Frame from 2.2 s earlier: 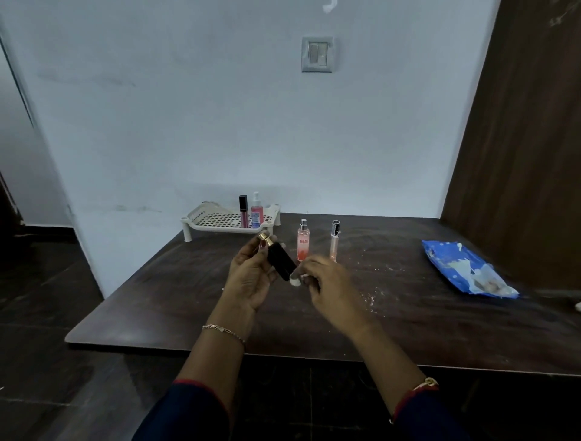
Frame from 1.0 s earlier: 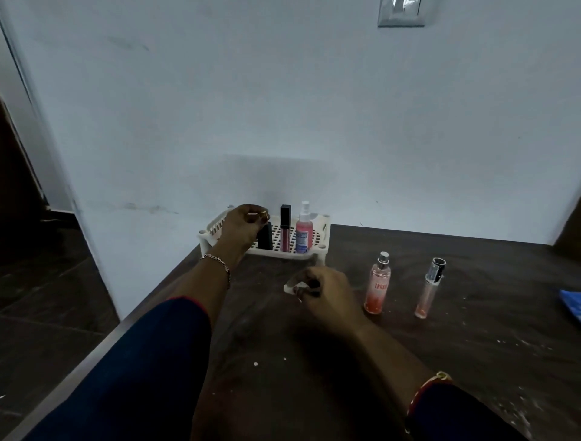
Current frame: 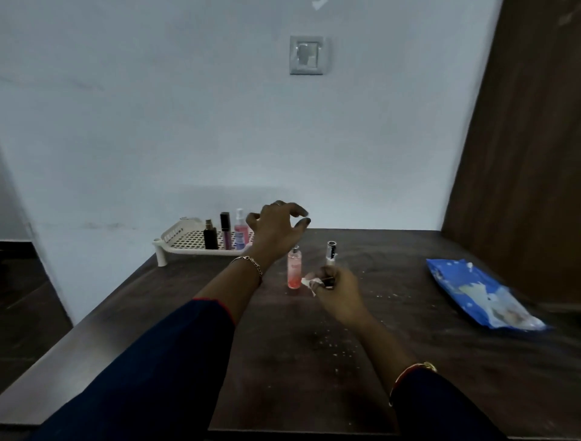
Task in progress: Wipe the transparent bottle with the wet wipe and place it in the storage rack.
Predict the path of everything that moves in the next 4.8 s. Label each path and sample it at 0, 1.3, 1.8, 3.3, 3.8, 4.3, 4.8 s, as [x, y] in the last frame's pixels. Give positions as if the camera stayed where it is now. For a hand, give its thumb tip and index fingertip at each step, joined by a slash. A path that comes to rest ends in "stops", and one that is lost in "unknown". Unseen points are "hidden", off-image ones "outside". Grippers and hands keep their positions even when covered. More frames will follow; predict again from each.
slim transparent bottle with silver cap: [330, 259] [313, 298] [307, 313] [306, 313] [302, 314] [302, 314] [291, 310]
crumpled white wet wipe: [309, 283] [339, 292] [320, 287] [313, 312] [308, 298] [311, 318] [302, 319]
left hand: [307, 216]/[306, 213] [315, 265]/[315, 263] [306, 278]/[308, 285] [317, 280]/[306, 287] [305, 282]/[299, 284] [308, 280]/[304, 280] [283, 282]/[285, 273]
right hand: [310, 285]/[306, 280] [345, 290]/[348, 283] [323, 285]/[322, 282] [311, 313]/[320, 314] [307, 300]/[318, 301] [309, 315]/[317, 315] [302, 321]/[306, 321]

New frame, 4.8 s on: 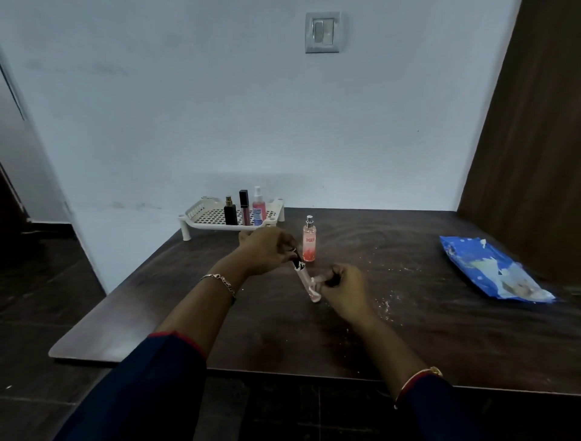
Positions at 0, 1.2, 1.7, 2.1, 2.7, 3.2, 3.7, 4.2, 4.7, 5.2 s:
slim transparent bottle with silver cap: [305, 277] [288, 286] [285, 285] [300, 292] [303, 291] [300, 289] [297, 285] [312, 281] [312, 282] [305, 276]
crumpled white wet wipe: [315, 285] [313, 288] [296, 281] [315, 287] [329, 287] [310, 287] [304, 282] [333, 291] [325, 287] [314, 277]
left hand: [298, 250]/[299, 242] [271, 274]/[260, 287] [276, 266]/[265, 285] [288, 289]/[276, 293] [281, 283]/[272, 298] [286, 273]/[285, 298] [286, 265]/[283, 287] [298, 278]/[303, 268] [298, 259]/[290, 275] [300, 259]/[288, 279]
right hand: [315, 287]/[319, 286] [317, 292]/[313, 289] [293, 287]/[291, 279] [318, 291]/[313, 288] [331, 291]/[326, 289] [313, 293]/[308, 286] [302, 289]/[299, 281] [336, 293]/[338, 288] [323, 293]/[328, 289] [308, 283]/[311, 278]

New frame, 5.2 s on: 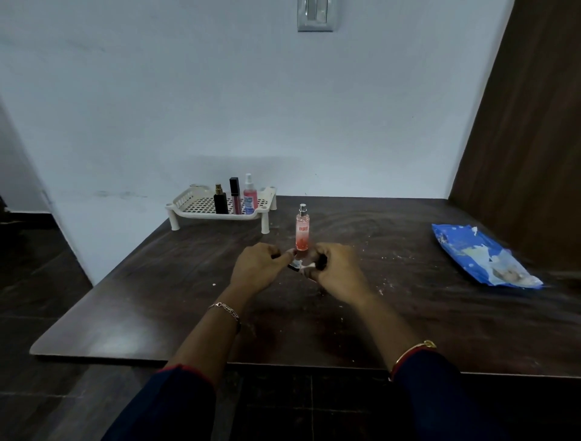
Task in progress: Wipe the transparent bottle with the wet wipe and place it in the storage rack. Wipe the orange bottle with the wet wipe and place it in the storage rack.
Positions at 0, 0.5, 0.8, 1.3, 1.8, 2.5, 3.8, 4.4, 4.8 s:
slim transparent bottle with silver cap: [300, 266] [317, 276] [315, 257] [279, 243] [193, 201] [200, 196] [206, 194] stops
orange perfume bottle: [302, 229] [302, 229] [302, 229] [302, 229] [302, 229] [302, 229] [302, 229] [311, 228] [318, 275]
crumpled white wet wipe: [308, 266] [335, 281] [343, 261] [309, 248] [232, 228] [225, 228] [279, 244] [336, 240] [347, 263]
left hand: [294, 248]/[282, 269] [300, 260]/[293, 269] [295, 249]/[293, 248] [265, 236]/[260, 232] [183, 182]/[179, 185] [201, 180]/[198, 178] [288, 187]/[286, 179] [308, 208]/[305, 203] [301, 254]/[299, 247]
right hand: [302, 272]/[306, 268] [339, 284]/[336, 279] [341, 259]/[345, 257] [299, 247]/[302, 248] [229, 220]/[231, 230] [224, 220]/[223, 227] [278, 234]/[278, 241] [339, 232]/[342, 238] [348, 267]/[347, 255]

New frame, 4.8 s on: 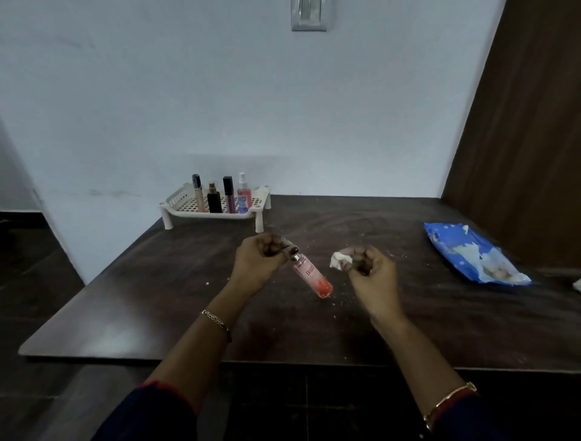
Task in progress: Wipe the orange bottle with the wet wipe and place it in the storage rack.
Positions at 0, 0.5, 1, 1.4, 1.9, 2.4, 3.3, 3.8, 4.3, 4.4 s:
orange perfume bottle: [311, 274] [322, 276] [329, 278] [329, 274] [327, 277] [325, 278] [323, 267] [323, 274] stops
crumpled white wet wipe: [340, 261] [326, 277] [325, 283] [325, 288] [332, 261] [328, 260] [315, 279] [325, 305] [334, 257] [333, 260]
left hand: [294, 252]/[292, 246] [317, 246]/[312, 242] [338, 245]/[331, 243] [337, 245]/[329, 242] [332, 245]/[328, 240] [329, 248]/[325, 242] [327, 245]/[327, 239] [324, 246]/[324, 239] [333, 248]/[330, 236] [332, 247]/[326, 237]
right hand: [341, 265]/[340, 253] [328, 288]/[323, 278] [331, 274]/[325, 255] [333, 297]/[328, 283] [343, 266]/[333, 260] [330, 271]/[326, 258] [329, 285]/[325, 281] [337, 320]/[328, 308] [361, 281]/[337, 261] [346, 282]/[325, 268]

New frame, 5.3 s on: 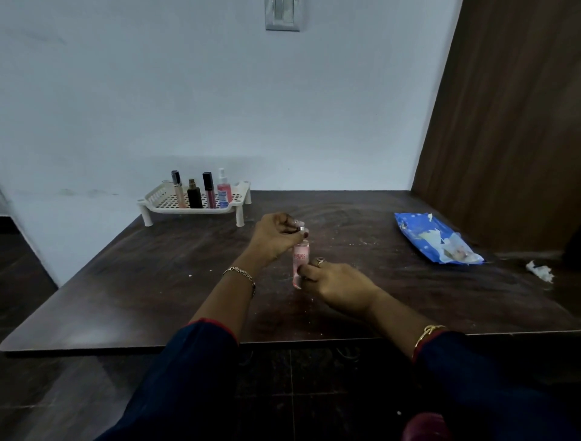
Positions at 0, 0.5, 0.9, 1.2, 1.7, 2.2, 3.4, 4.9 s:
orange perfume bottle: [300, 260] [301, 263] [297, 261] [297, 262] [297, 263] [290, 262] [287, 262] [283, 261]
crumpled white wet wipe: [299, 275] [298, 284] [297, 290] [296, 288] [293, 283] [290, 278] [287, 283] [291, 294]
left hand: [305, 236]/[299, 230] [305, 238]/[300, 229] [299, 238]/[297, 231] [296, 239]/[292, 230] [296, 241]/[296, 230] [289, 235]/[285, 230] [286, 239]/[283, 232] [283, 237]/[284, 232]
right hand: [315, 297]/[304, 285] [316, 259]/[302, 253] [321, 300]/[308, 293] [313, 259]/[296, 249] [308, 271]/[298, 265] [295, 278]/[289, 273] [295, 279]/[286, 273] [302, 290]/[290, 290]

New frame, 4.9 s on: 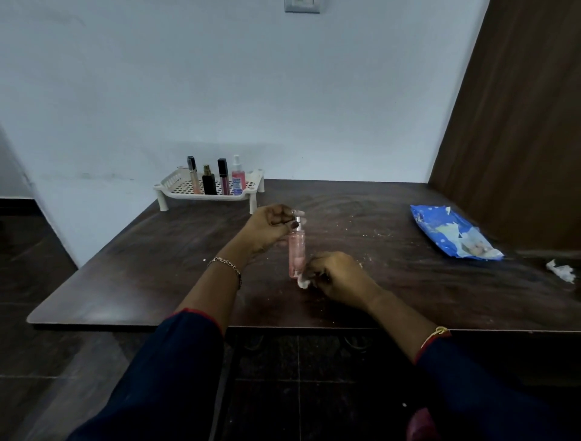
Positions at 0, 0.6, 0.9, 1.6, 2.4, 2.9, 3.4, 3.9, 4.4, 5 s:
orange perfume bottle: [297, 249] [295, 266] [299, 259] [295, 258] [296, 256] [295, 254] [293, 259] [292, 255] [294, 260] [288, 261]
crumpled white wet wipe: [303, 282] [290, 244] [292, 245] [310, 285] [296, 286] [291, 280] [314, 255] [289, 278] [288, 249] [305, 278]
left hand: [297, 225]/[298, 220] [290, 237]/[291, 227] [293, 229]/[294, 221] [293, 237]/[291, 222] [296, 233]/[293, 223] [295, 233]/[290, 222] [291, 234]/[294, 222] [293, 231]/[293, 221] [294, 231]/[296, 221] [287, 234]/[293, 224]
right hand: [315, 279]/[303, 278] [304, 247]/[293, 241] [305, 248]/[295, 244] [319, 287]/[318, 287] [302, 287]/[297, 282] [304, 278]/[294, 275] [326, 258]/[316, 253] [295, 279]/[291, 277] [301, 253]/[290, 246] [317, 280]/[307, 279]

